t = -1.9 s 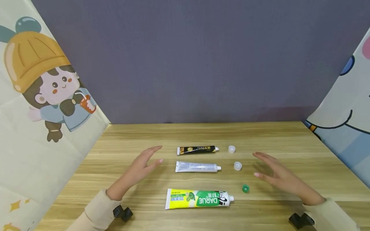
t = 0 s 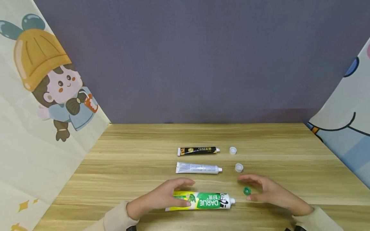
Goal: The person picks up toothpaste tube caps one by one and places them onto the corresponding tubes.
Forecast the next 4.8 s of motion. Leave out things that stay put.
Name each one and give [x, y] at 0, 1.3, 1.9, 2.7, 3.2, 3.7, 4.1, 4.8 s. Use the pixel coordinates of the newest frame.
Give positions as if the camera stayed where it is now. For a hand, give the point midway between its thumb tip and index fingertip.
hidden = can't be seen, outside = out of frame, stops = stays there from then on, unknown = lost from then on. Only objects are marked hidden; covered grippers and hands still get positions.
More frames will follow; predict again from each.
left hand: [194, 194] [197, 205] stops
right hand: [244, 189] [241, 195] [241, 196] [242, 196] [244, 195] [245, 195] [245, 192] [244, 190]

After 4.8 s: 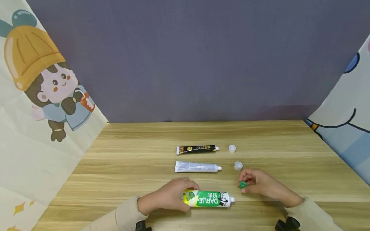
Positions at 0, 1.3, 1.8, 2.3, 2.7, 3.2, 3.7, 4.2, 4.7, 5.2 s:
green and yellow Darlie toothpaste tube: [200, 198] [196, 180] [195, 171] [196, 167] stops
green toothpaste cap: [243, 185] [236, 173] [233, 168] [233, 164] stops
left hand: [196, 204] [192, 183] [192, 174] [192, 171] stops
right hand: [244, 189] [236, 176] [234, 171] [232, 167] stops

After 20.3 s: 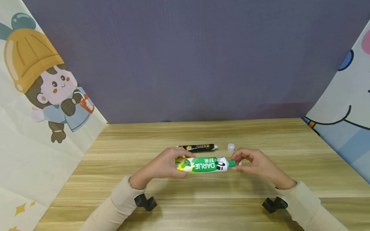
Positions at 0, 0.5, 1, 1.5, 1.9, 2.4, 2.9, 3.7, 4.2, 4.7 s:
green and yellow Darlie toothpaste tube: [197, 165] [197, 165] [197, 166] [197, 165] [198, 168] [196, 173] [197, 182] [198, 191] stops
green toothpaste cap: [232, 164] [232, 164] [232, 164] [232, 164] [231, 166] [229, 171] [231, 180] [234, 191] stops
left hand: [193, 168] [193, 168] [193, 168] [193, 169] [193, 171] [193, 176] [197, 186] [199, 196] stops
right hand: [235, 166] [235, 167] [235, 167] [235, 167] [240, 161] [239, 159] [240, 161] [240, 162] [240, 165] [240, 166]

